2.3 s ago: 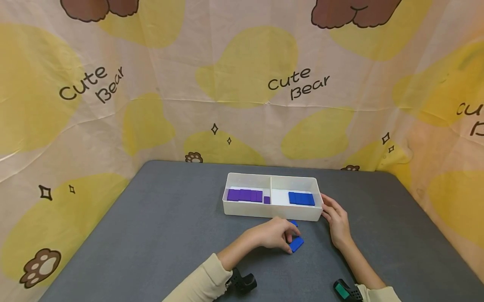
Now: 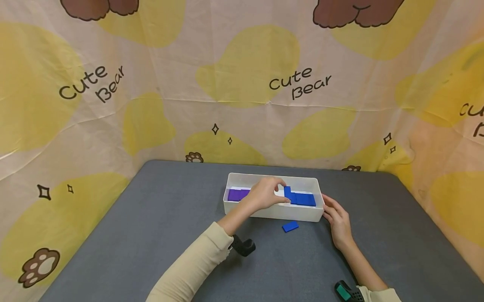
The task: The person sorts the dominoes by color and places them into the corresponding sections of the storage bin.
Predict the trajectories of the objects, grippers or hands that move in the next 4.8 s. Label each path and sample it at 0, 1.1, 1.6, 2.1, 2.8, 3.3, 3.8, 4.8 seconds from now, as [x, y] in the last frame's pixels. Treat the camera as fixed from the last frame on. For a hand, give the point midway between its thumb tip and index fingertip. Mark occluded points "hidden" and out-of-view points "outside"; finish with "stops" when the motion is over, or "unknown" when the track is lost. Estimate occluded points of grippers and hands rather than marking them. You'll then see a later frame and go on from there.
left hand: [286, 195] [286, 198] [285, 200] [285, 199] [290, 194] [291, 196] [296, 207] [292, 227]

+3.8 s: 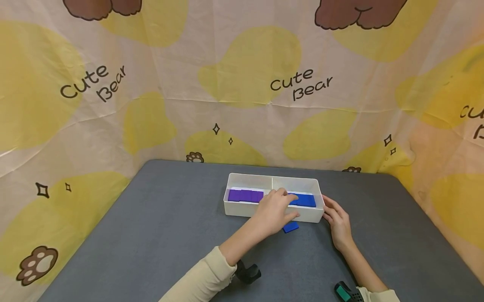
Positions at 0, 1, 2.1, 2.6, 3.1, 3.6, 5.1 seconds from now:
blue domino: [291, 227] [290, 227] [292, 238] [294, 235] [294, 224] [292, 210] [281, 195]
left hand: [296, 207] [293, 227] [292, 239] [293, 237] [293, 226] [291, 212] [280, 196]

